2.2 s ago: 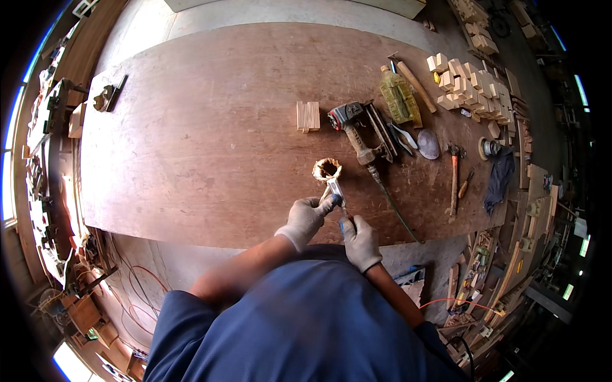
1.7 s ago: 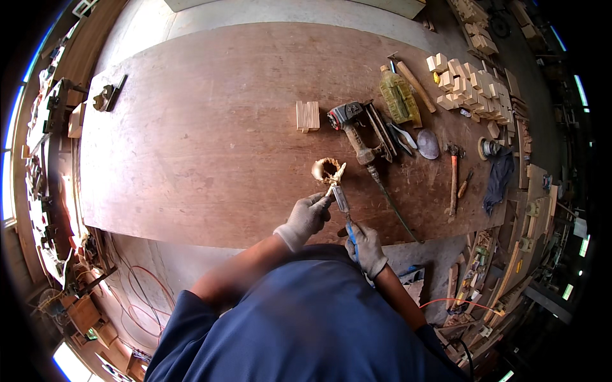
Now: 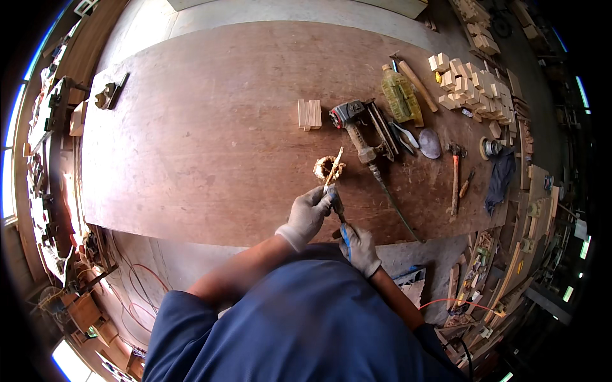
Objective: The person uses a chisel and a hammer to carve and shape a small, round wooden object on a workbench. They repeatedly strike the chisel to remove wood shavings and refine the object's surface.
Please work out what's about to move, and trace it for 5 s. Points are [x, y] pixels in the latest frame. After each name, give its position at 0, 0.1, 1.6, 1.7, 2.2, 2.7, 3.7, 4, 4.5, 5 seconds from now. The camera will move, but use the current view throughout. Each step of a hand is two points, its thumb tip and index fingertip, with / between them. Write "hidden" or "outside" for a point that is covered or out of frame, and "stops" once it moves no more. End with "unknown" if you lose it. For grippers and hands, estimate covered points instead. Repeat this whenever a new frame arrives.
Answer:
steel chisel with blue-taped handle: [342, 220] [342, 220] [342, 217] [340, 214] [343, 209] [344, 218] [344, 212] [342, 208] [351, 205] [347, 218]
right hand: [344, 226]/[335, 236] [344, 225]/[335, 236] [345, 221]/[334, 232] [343, 218]/[332, 230] [344, 213]/[333, 226] [347, 224]/[339, 237] [346, 218]/[336, 228] [343, 214]/[335, 223] [352, 212]/[343, 223] [350, 225]/[341, 237]

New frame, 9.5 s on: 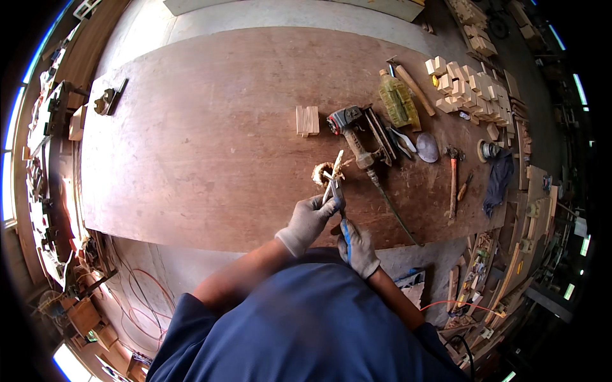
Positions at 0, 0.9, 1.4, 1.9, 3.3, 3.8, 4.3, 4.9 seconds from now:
steel chisel with blue-taped handle: [342, 215] [346, 207] [350, 214] [351, 207] [345, 203] [353, 204] [344, 206] [342, 203]
thin glue-crusted wooden stick: [331, 180] [329, 185] [329, 188] [328, 189] [317, 189] stops
left hand: [338, 199]/[341, 202] [335, 201]/[331, 207] [333, 202]/[337, 210] [332, 202]/[337, 208] [317, 204]/[313, 215] [317, 201]/[325, 211] stops
right hand: [345, 220]/[334, 234] [347, 216]/[340, 227] [348, 224]/[356, 231] [349, 217]/[358, 226] [344, 209]/[346, 223] [350, 215]/[357, 222] [344, 216]/[352, 218] [343, 214]/[350, 213]

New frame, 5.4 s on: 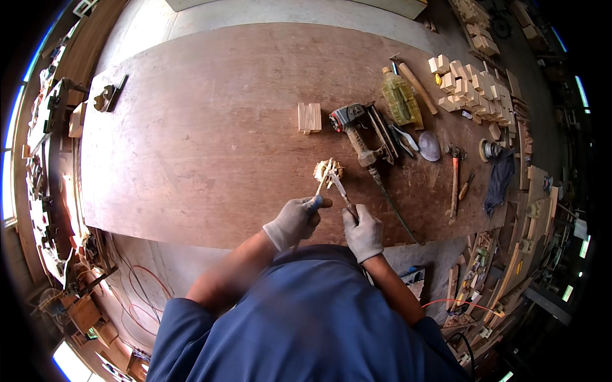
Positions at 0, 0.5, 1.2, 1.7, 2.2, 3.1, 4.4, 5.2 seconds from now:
thin glue-crusted wooden stick: [321, 184] [322, 182] [321, 182] [323, 180] [324, 180] [323, 180] [319, 191] [308, 186]
left hand: [320, 196]/[329, 206] [319, 194]/[330, 203] [316, 191]/[327, 201] [316, 189]/[328, 200] [318, 189]/[330, 202] [316, 192]/[327, 201] [310, 206]/[307, 196] [301, 201]/[298, 192]

